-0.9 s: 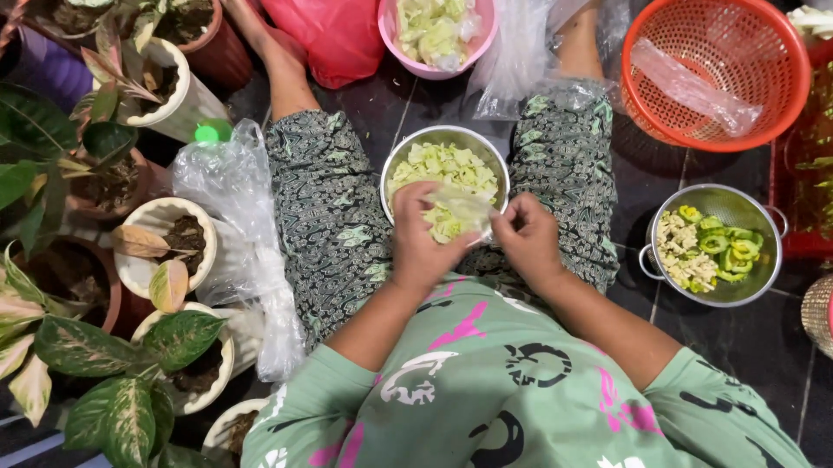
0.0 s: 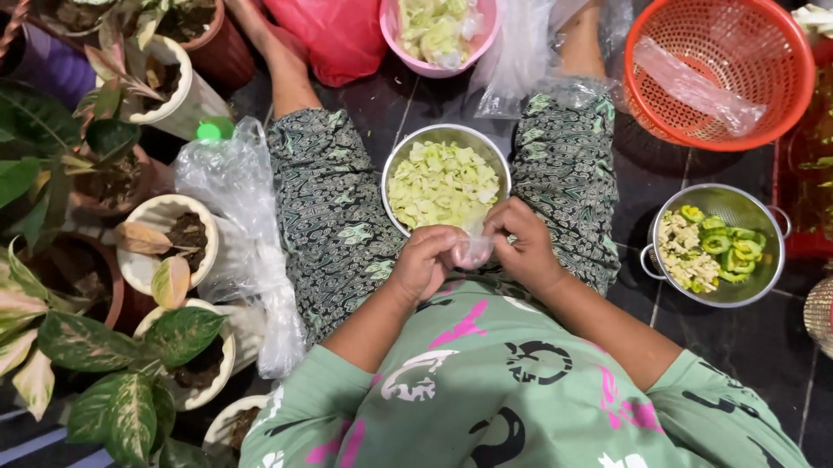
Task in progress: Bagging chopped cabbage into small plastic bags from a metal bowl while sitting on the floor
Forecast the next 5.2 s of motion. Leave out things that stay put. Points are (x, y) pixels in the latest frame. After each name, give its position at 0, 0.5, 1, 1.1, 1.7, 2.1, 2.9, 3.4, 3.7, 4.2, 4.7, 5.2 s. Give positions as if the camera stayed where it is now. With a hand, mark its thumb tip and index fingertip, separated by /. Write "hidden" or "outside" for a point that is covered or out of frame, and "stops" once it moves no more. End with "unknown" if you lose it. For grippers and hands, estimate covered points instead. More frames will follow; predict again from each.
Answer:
small clear plastic bag: (472, 247) (478, 250) (466, 232) (466, 232) (459, 212) (431, 203) (450, 199) (448, 197) (444, 198) (426, 191) (410, 192) (420, 195)
left hand: (456, 235)/(462, 248) (458, 234)/(456, 240) (449, 218)/(451, 234) (475, 238)/(470, 253) (449, 227)/(441, 184) (429, 218)/(431, 218) (454, 217)/(443, 222) (447, 220)/(448, 206) (461, 211)/(436, 169) (442, 225)/(421, 167) (434, 202)/(393, 163) (439, 206)/(409, 167)
right hand: (491, 229)/(489, 234) (503, 232)/(494, 234) (479, 238)/(482, 224) (484, 223)/(491, 219) (467, 234)/(469, 235) (468, 232)/(482, 231) (472, 226)/(468, 208) (468, 212)/(479, 209) (476, 204)/(479, 203) (495, 170)/(492, 166) (466, 220)/(467, 206) (473, 177)/(481, 158)

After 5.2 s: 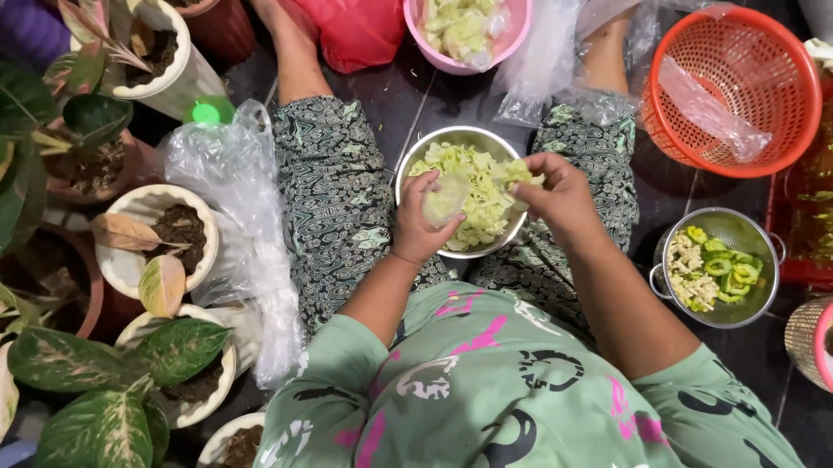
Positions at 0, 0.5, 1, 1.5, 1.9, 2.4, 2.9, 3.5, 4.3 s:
small clear plastic bag: (444, 202) (463, 203) (469, 199) (474, 190) (496, 206) (490, 214) (488, 215) (465, 199) (456, 201)
handful of chopped cabbage: (517, 175) (482, 195) (467, 202) (471, 194) (493, 209) (489, 220) (488, 220) (466, 204) (456, 206)
left hand: (462, 214)/(435, 172) (476, 212)/(458, 176) (480, 210)/(458, 178) (480, 207)/(452, 176) (494, 228)/(499, 184) (478, 216)/(480, 211) (472, 214)/(472, 213) (463, 208)/(465, 183) (446, 181)/(447, 175)
right hand: (508, 190)/(516, 170) (479, 211)/(478, 179) (506, 184)/(508, 157) (530, 179)/(527, 165) (502, 202)/(507, 203) (507, 213)/(512, 206) (503, 216)/(506, 204) (481, 190)/(481, 184) (486, 208)/(482, 206)

